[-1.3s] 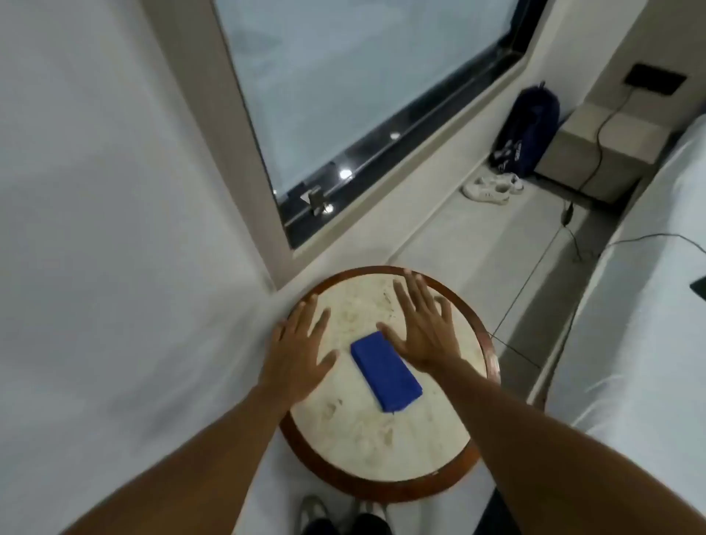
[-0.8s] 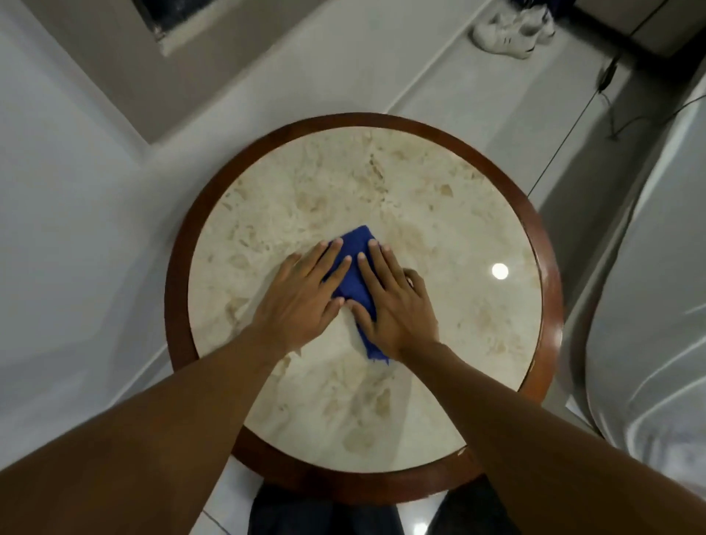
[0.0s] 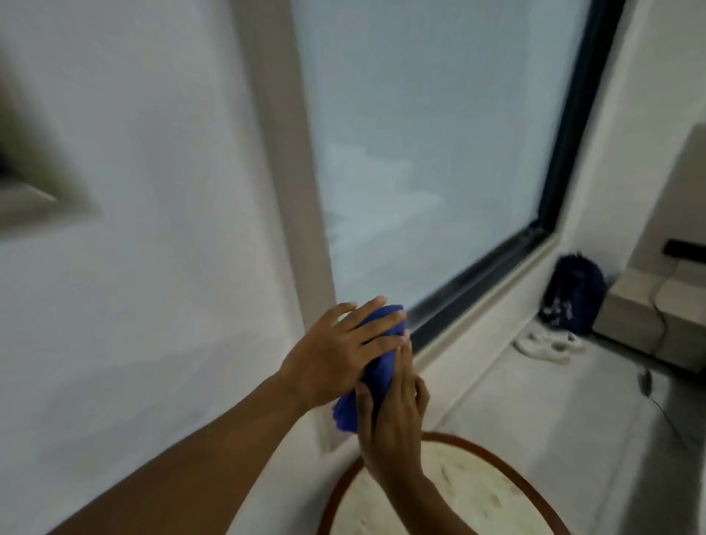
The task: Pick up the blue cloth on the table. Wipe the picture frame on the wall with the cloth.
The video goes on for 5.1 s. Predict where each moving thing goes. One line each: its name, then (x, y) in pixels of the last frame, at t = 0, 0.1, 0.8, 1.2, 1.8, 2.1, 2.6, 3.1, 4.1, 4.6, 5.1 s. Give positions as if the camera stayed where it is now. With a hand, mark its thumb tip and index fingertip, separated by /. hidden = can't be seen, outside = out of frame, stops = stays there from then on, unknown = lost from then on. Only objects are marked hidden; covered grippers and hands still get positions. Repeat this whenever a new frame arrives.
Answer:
blue cloth: (372, 370) (297, 277) hidden outside hidden outside hidden outside hidden outside outside
left hand: (362, 354)/(389, 330) (310, 288)/(342, 252) outside outside outside outside outside outside outside outside outside
right hand: (359, 370)/(389, 329) (294, 298)/(341, 244) unknown

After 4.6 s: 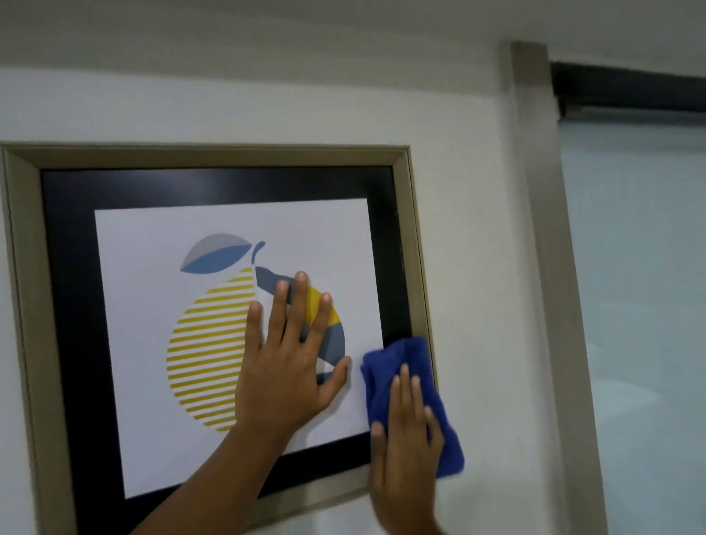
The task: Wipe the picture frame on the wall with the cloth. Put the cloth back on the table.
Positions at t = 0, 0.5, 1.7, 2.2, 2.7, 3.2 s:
blue cloth: (410, 408) (428, 415) (348, 498) (420, 459) (584, 518) outside
left hand: (345, 355)/(320, 291) (347, 354)/(321, 291) (345, 352)/(322, 291) (343, 353)/(323, 292) outside/(553, 459) outside
right hand: (360, 432)/(399, 372) (411, 419)/(421, 373) (342, 494)/(352, 474) (429, 455)/(434, 446) (582, 519)/(591, 492) outside

